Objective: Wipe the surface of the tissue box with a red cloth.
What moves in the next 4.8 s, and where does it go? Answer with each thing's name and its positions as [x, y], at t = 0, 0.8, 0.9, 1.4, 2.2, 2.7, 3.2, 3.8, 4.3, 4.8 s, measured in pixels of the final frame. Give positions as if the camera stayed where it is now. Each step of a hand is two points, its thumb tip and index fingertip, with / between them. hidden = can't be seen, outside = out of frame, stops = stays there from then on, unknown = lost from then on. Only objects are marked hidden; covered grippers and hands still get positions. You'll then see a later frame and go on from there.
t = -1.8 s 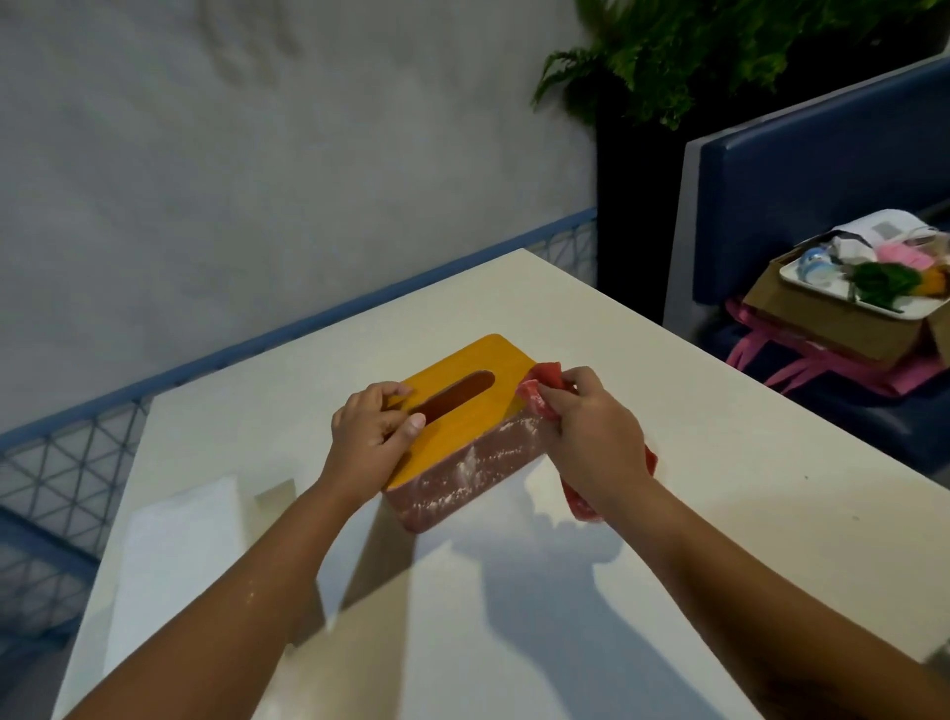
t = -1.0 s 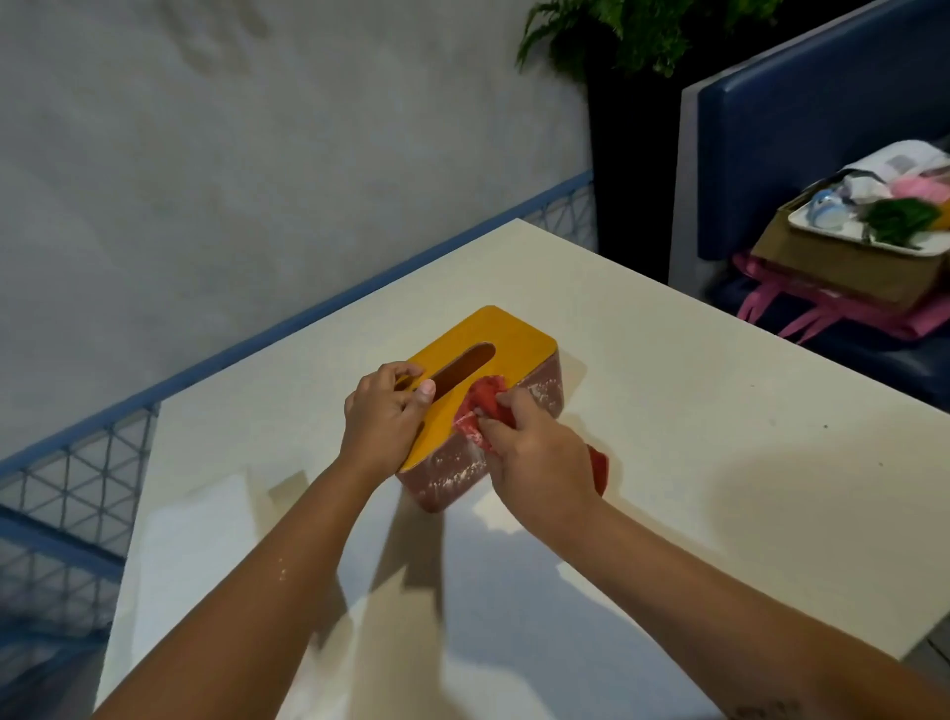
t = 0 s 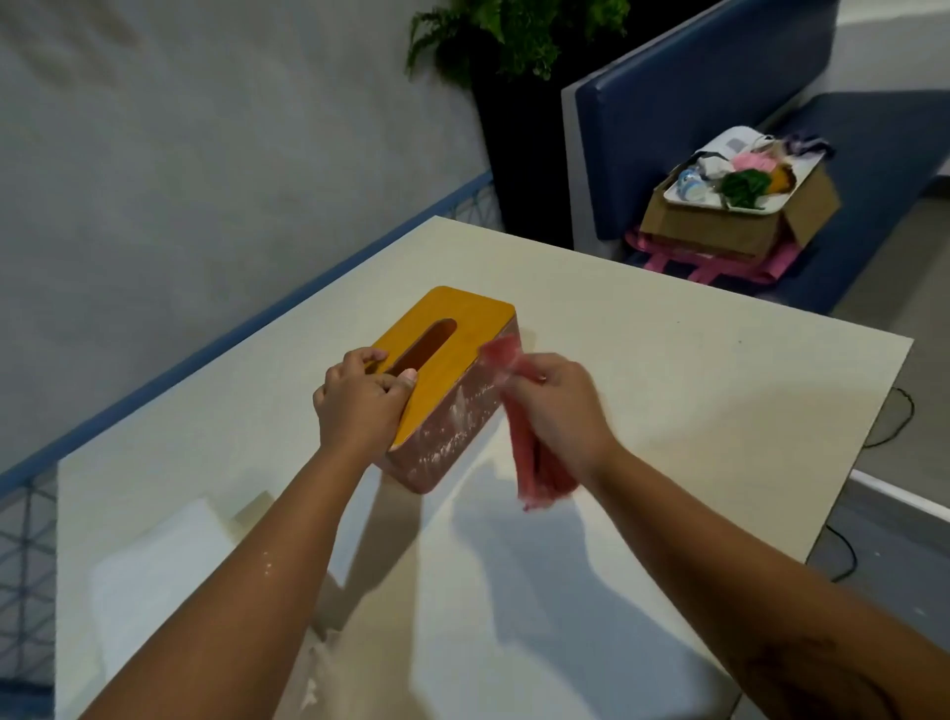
red cloth: [528, 434] [502, 399] [493, 397] [510, 410] [504, 405] [506, 435] [484, 444] [482, 443] [498, 429] [492, 417]
left hand: [406, 362]/[391, 363] [409, 365]/[390, 362] [408, 365]/[392, 367] [409, 365]/[392, 366] [407, 364]/[390, 365] [408, 366]/[398, 379] [407, 367]/[397, 382] [407, 367]/[390, 368] stops
right hand: [499, 380]/[492, 391] [517, 346]/[502, 351] [511, 338]/[495, 349] [525, 365]/[510, 379] [513, 355]/[502, 374] [509, 399]/[503, 408] [485, 384]/[464, 402] [475, 373]/[458, 363] [496, 356]/[476, 350] [503, 350]/[486, 347]

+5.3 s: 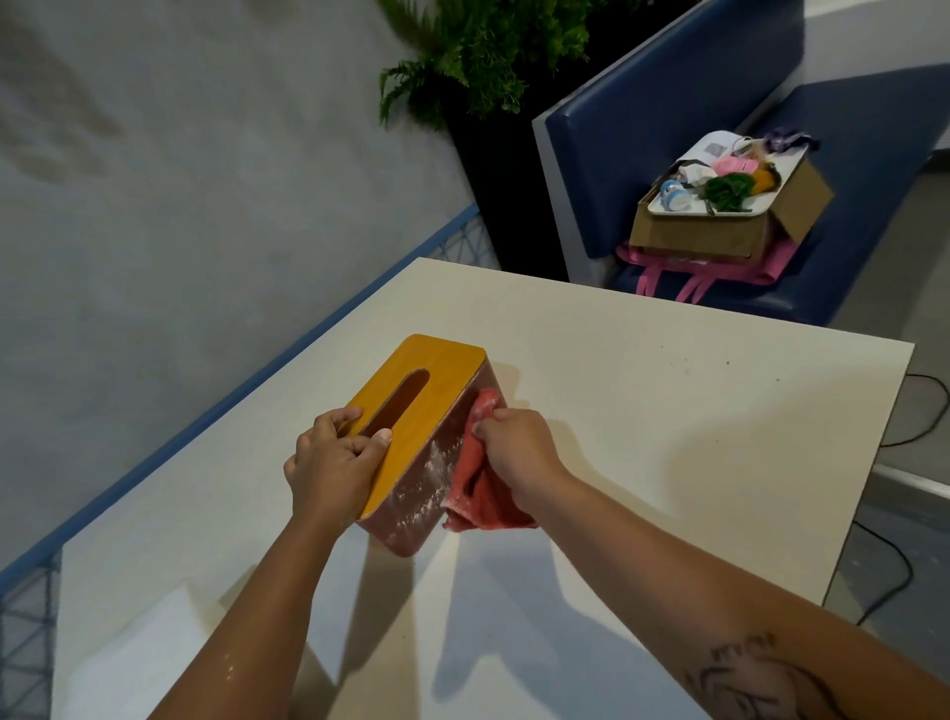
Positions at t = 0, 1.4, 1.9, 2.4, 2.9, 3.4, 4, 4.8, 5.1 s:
red cloth: [479, 475] [458, 519] [418, 542] [419, 532] [439, 562] [399, 601] [488, 475] [446, 502] [394, 599]
brown tissue box base: [433, 463] [436, 459] [436, 441] [431, 442] [436, 456] [438, 452] [430, 460] [426, 461] [439, 449]
left hand: [383, 424]/[367, 420] [384, 423]/[381, 439] [383, 421]/[380, 438] [383, 422]/[375, 433] [383, 421]/[380, 434] [383, 422]/[376, 434] [382, 421]/[368, 420] [383, 418]/[370, 415] [383, 418]/[379, 433]
right hand: [479, 425]/[468, 442] [467, 469]/[459, 480] [432, 474]/[414, 500] [429, 469]/[410, 492] [447, 505]/[431, 518] [414, 528]/[399, 562] [491, 431]/[484, 435] [457, 444]/[436, 469] [389, 531]/[375, 523]

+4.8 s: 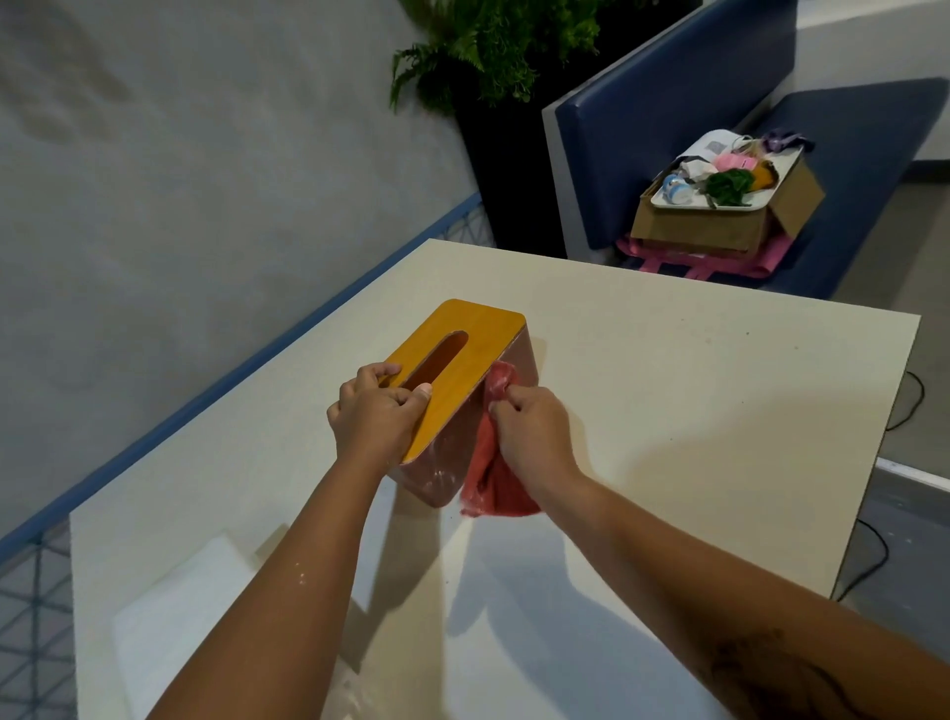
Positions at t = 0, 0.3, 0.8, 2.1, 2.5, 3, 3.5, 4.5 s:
red cloth: [490, 453] [442, 543] [449, 538] [413, 543] [416, 556] [427, 546] [457, 521] [449, 548]
left hand: [422, 376]/[405, 376] [422, 376]/[414, 393] [422, 376]/[414, 393] [423, 376]/[411, 385] [422, 378]/[414, 392] [424, 378]/[414, 391] [423, 379]/[419, 399] [421, 381]/[419, 404]
right hand: [499, 400]/[481, 421] [437, 479]/[420, 473] [439, 472]/[421, 481] [416, 498]/[415, 495] [419, 505]/[412, 501] [430, 475]/[417, 505] [461, 462]/[451, 481] [445, 495]/[440, 521]

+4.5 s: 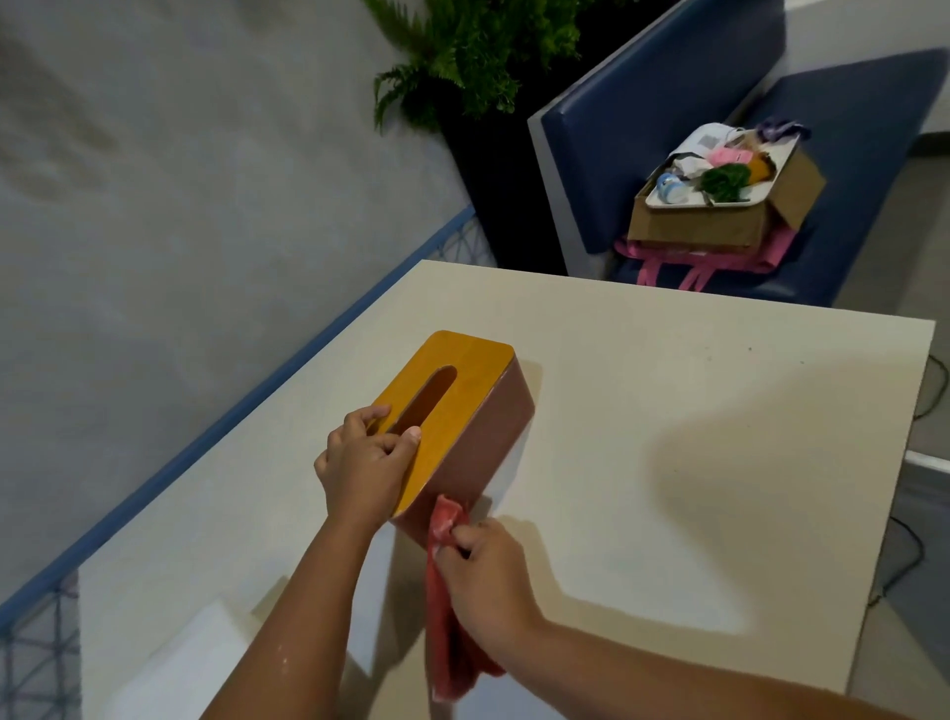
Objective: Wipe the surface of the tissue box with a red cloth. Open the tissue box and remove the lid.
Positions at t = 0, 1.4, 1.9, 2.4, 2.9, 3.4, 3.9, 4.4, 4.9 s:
red cloth: [447, 606] [431, 625] [521, 549] [680, 400] [734, 342] [698, 352] [695, 362] [718, 374] [689, 338]
left hand: [411, 424]/[412, 446] [407, 416]/[402, 428] [389, 414]/[388, 410] [677, 345]/[628, 341] [676, 302]/[698, 295] [650, 328]/[651, 325] [643, 336]/[620, 315] [638, 369]/[616, 347] [433, 445]/[436, 465]
right hand: [441, 547]/[436, 576] [436, 555]/[413, 576] [523, 494]/[494, 490] [645, 327]/[608, 326] [702, 295]/[693, 309] [684, 313]/[676, 295] [674, 316]/[662, 305] [634, 325]/[611, 288] [465, 412]/[453, 398]

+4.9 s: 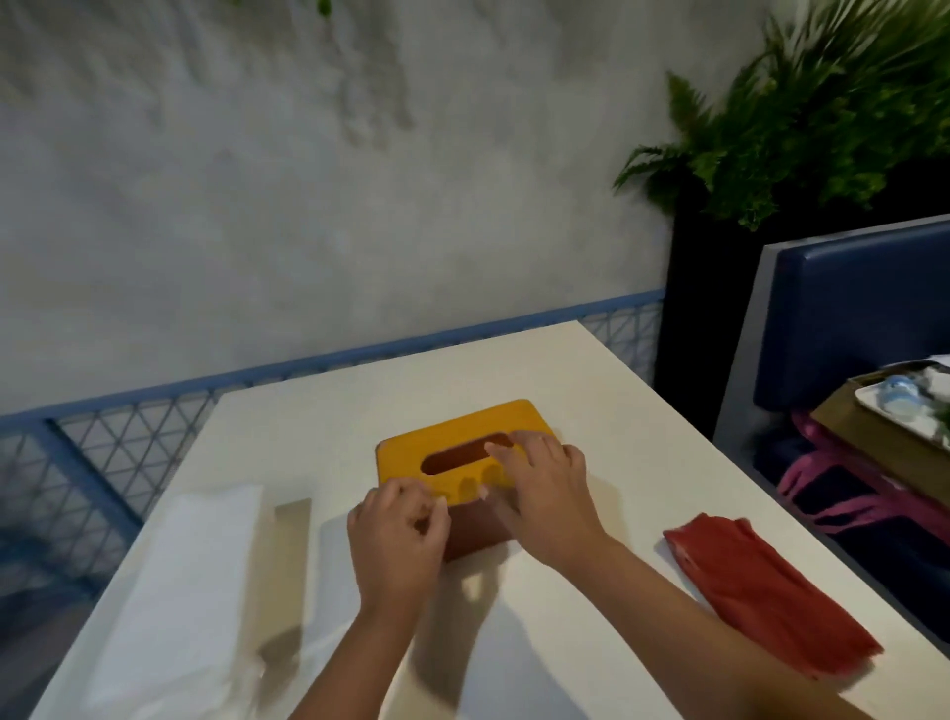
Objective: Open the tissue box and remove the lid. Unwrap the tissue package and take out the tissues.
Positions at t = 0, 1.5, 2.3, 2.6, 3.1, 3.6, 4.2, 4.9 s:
brown tissue box base: [468, 512] [459, 506] [466, 479] stops
yellow slotted lid: [465, 454] [460, 414] [626, 389] [642, 411] [632, 443] stops
plastic-wrapped tissue pack: [186, 597] [186, 597] [186, 597] [186, 597] [186, 597] [186, 597] [186, 597] [186, 616]
left hand: [442, 496]/[438, 510] [388, 428]/[374, 426] [572, 350]/[584, 360] [636, 424]/[613, 400] [614, 453]/[601, 447] [621, 417]/[611, 394] [319, 432]/[312, 402] [170, 557]/[157, 573]
right hand: [484, 488]/[490, 466] [428, 422]/[429, 401] [645, 386]/[655, 341] [662, 410]/[673, 394] [649, 434]/[661, 422] [647, 393]/[656, 375] [381, 427]/[387, 410] [229, 545]/[271, 524]

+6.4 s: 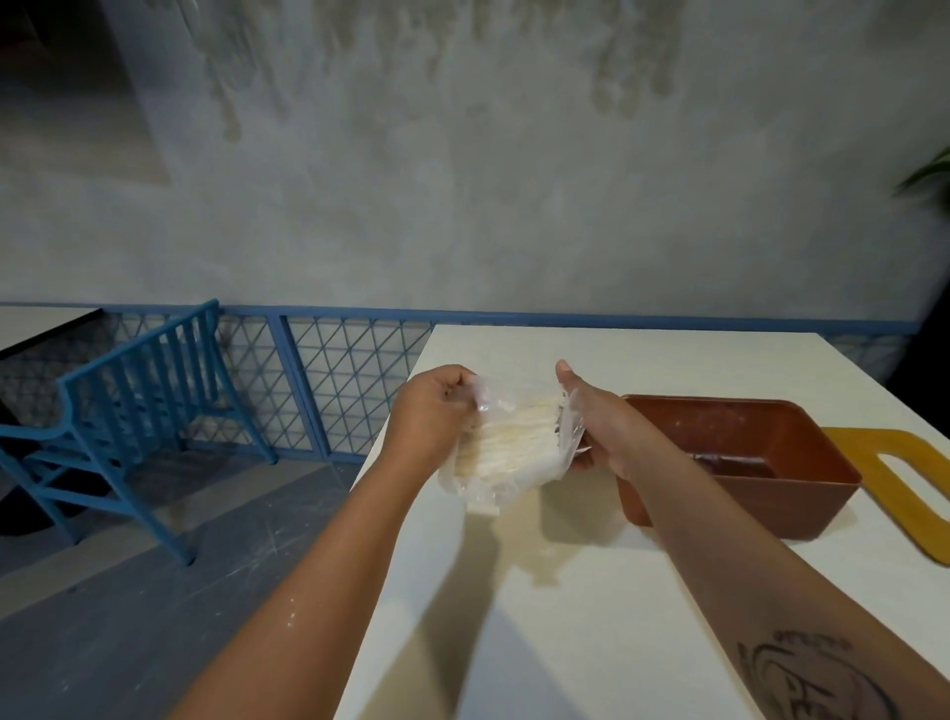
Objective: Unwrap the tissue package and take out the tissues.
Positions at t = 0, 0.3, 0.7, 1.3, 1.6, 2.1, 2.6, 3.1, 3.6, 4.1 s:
plastic-wrapped tissue pack: [509, 442] [506, 445] [511, 440] [513, 446] [513, 454] [503, 463] [490, 441] [520, 426] [534, 433] [573, 431]
stack of white tissues: hidden hidden hidden hidden hidden [483, 428] [493, 460] [520, 485] [556, 500] [697, 480]
left hand: [467, 395]/[490, 394] [475, 367]/[492, 381] [488, 383]/[476, 391] [480, 366]/[480, 380] [493, 372]/[485, 377] [498, 426]/[477, 407] [480, 462]/[477, 430] [514, 499]/[497, 442] [533, 472]/[485, 440] [601, 513]/[550, 431]
right hand: [553, 361]/[541, 413] [511, 395]/[530, 346] [537, 352]/[531, 355] [515, 386]/[503, 367] [516, 379]/[507, 379] [512, 416]/[506, 419] [534, 471]/[513, 451] [552, 509]/[536, 476] [593, 530]/[561, 507] [780, 491]/[746, 464]

